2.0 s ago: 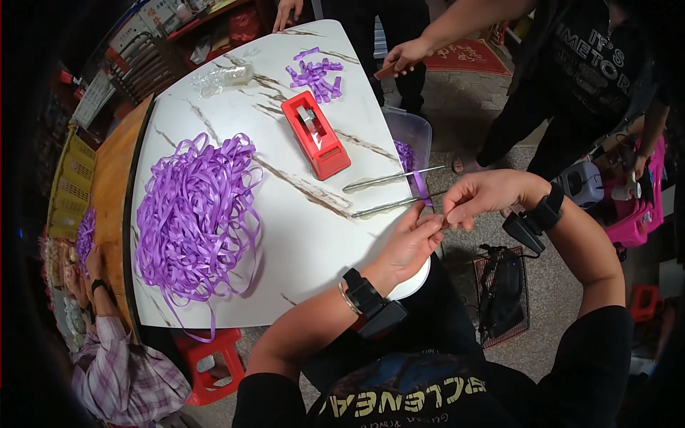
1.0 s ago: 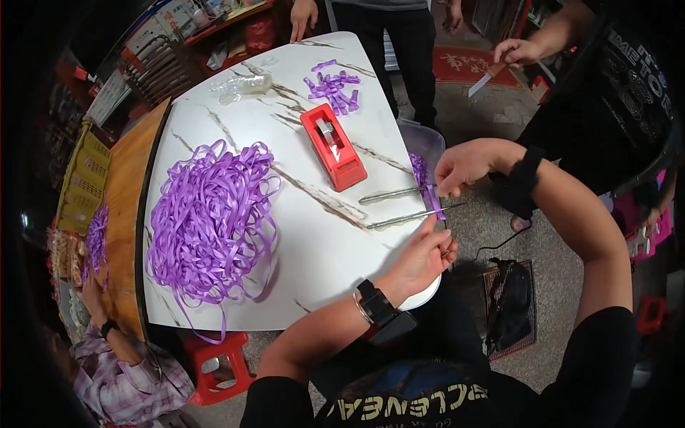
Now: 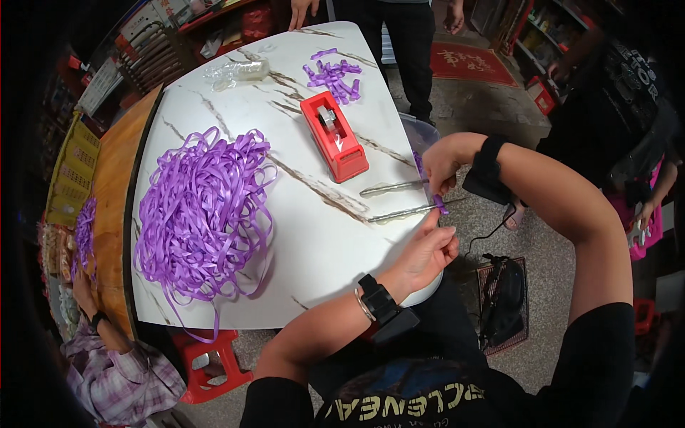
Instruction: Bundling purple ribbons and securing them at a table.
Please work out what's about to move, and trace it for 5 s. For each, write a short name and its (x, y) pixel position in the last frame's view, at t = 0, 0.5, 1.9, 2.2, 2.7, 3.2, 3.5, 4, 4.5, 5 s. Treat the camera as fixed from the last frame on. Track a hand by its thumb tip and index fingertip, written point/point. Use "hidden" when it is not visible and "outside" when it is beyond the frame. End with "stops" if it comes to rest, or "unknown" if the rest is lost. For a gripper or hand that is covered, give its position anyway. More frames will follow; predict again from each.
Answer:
right hand: (435, 196)/(443, 194) (433, 193)/(440, 192) (435, 198)/(442, 195) (442, 195)/(442, 191) (435, 201)/(455, 176) (427, 199)/(423, 208) (413, 204)/(404, 205) (415, 202)/(409, 202) (435, 202)/(427, 200) (451, 187)/(430, 200)

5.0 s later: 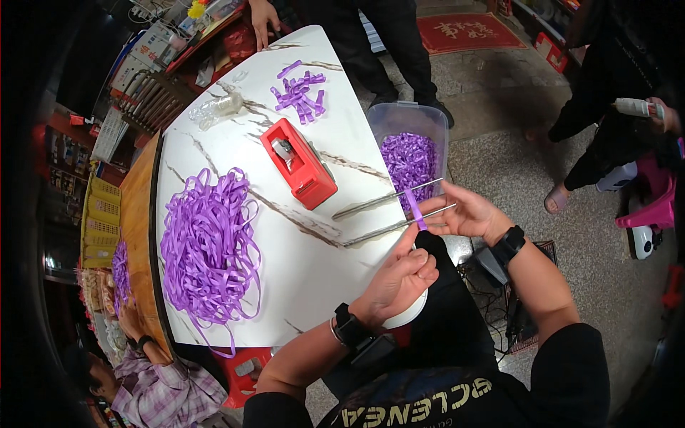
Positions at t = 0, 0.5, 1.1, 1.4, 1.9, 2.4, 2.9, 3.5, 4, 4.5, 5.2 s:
right hand: (439, 189)/(418, 206) (428, 199)/(420, 204) (410, 208)/(403, 211) (406, 210)/(399, 212) (401, 212)/(399, 214) (418, 200)/(409, 208) (429, 195)/(424, 206) (416, 199)/(425, 198) (423, 200)/(431, 204) (418, 201)/(422, 206) (408, 209)/(401, 206)

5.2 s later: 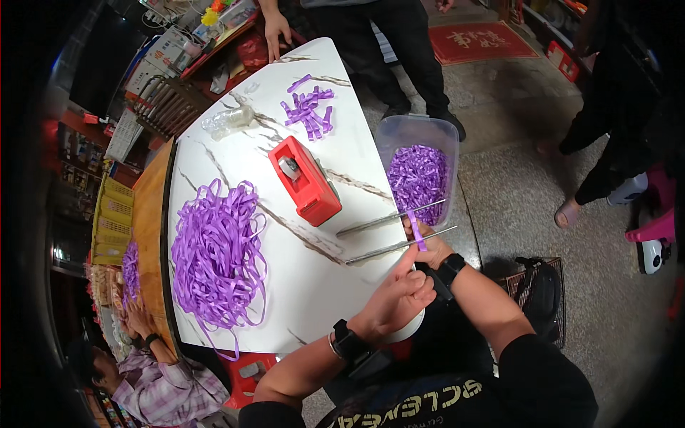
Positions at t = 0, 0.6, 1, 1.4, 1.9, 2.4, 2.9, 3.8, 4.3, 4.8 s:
small folded purple ribbon bundle: (416, 231) (421, 232) (478, 204) (440, 100) (328, 93) hidden hidden hidden hidden hidden
knotted purple ribbon loop: hidden hidden hidden hidden hidden hidden (256, 259) (203, 326) (318, 325) (350, 348)
left hand: (423, 281)/(425, 242) (402, 285)/(416, 260) (392, 280)/(404, 259) (317, 344)/(353, 329) outside outside (258, 328)/(267, 325) (215, 320)/(226, 294) (280, 339)/(298, 341) (319, 360)/(328, 361)
right hand: (413, 226)/(406, 224) (415, 213)/(406, 219) (478, 191)/(469, 188) (444, 71)/(432, 71) (330, 77)/(339, 82) (321, 172)/(326, 176) (259, 260)/(268, 250) (148, 318)/(168, 314) (356, 322)/(364, 319) (349, 317)/(361, 363)

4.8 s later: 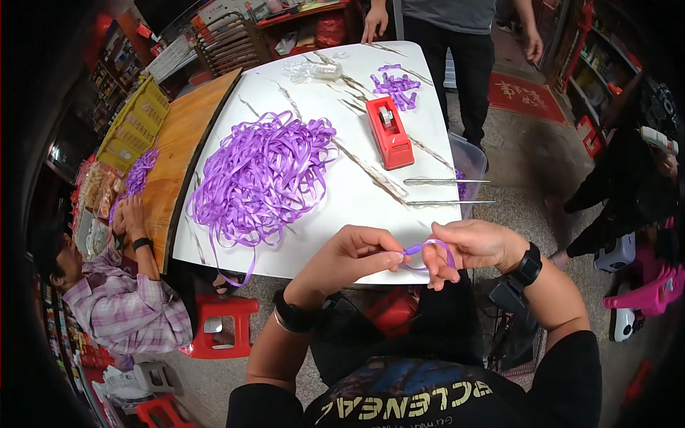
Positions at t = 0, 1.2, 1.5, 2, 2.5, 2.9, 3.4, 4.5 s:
knotted purple ribbon loop: (430, 248) (444, 215) (432, 216) (396, 229) (411, 213) (410, 216) (403, 257) (432, 276)
left hand: (397, 259)/(404, 262) (316, 205)/(325, 231) (306, 200)/(315, 217) (376, 205)/(395, 205) (402, 185)/(418, 183) (376, 167)/(396, 169) (377, 213)/(379, 234) (428, 257)/(439, 274)
right hand: (435, 221)/(432, 270) (555, 195)/(553, 213) (534, 205)/(537, 222) (456, 221)/(446, 211) (418, 228)/(405, 234) (423, 244)/(413, 247) (416, 204)/(383, 229) (448, 272)/(444, 263)

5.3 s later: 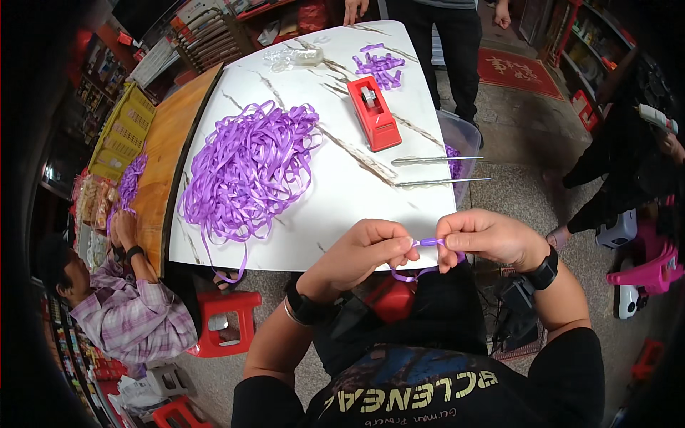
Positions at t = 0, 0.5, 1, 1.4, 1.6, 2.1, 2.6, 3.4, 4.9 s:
knotted purple ribbon loop: (427, 250) (425, 246) (425, 250) (422, 242) (429, 232) (434, 212) (438, 226) (481, 265) (506, 287)
left hand: (407, 243)/(413, 255) (401, 241)/(409, 252) (405, 246)/(410, 253) (368, 228)/(371, 243) (343, 216)/(348, 238) (309, 200)/(313, 225) (324, 195)/(324, 222) (404, 269)/(417, 262) (491, 286)/(487, 288)
right hand: (446, 241)/(442, 255) (443, 247)/(440, 226) (450, 235)/(442, 248) (473, 228)/(466, 237) (502, 206)/(498, 219) (546, 191)/(540, 207) (524, 227)/(520, 235) (532, 245)/(527, 247) (501, 346)/(510, 341)

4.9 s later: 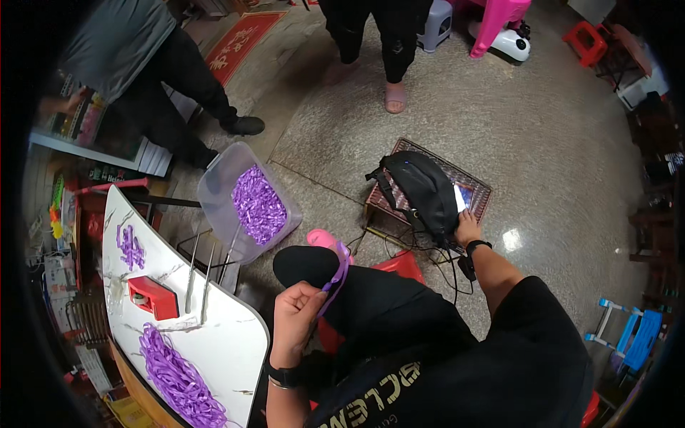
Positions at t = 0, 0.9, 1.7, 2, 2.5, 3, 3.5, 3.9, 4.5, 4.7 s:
knotted purple ribbon loop: (338, 274) (289, 315) (261, 323) (242, 273) (223, 239) (216, 247) (223, 252) (240, 261) (264, 275) (265, 281)
left hand: (323, 295)/(319, 304) (283, 320)/(280, 326) (261, 326)/(259, 328) (214, 288)/(210, 272) (192, 252)/(195, 249) (203, 247)/(201, 249) (206, 249)/(206, 251) stops
right hand: (458, 229)/(460, 215) (291, 308)/(296, 300) (262, 308)/(275, 316) (230, 236)/(240, 243) (222, 226)/(225, 232) (222, 241)/(225, 248) (233, 249)/(235, 254) (265, 270)/(267, 277) (343, 308)/(344, 312) (352, 319)/(351, 321)

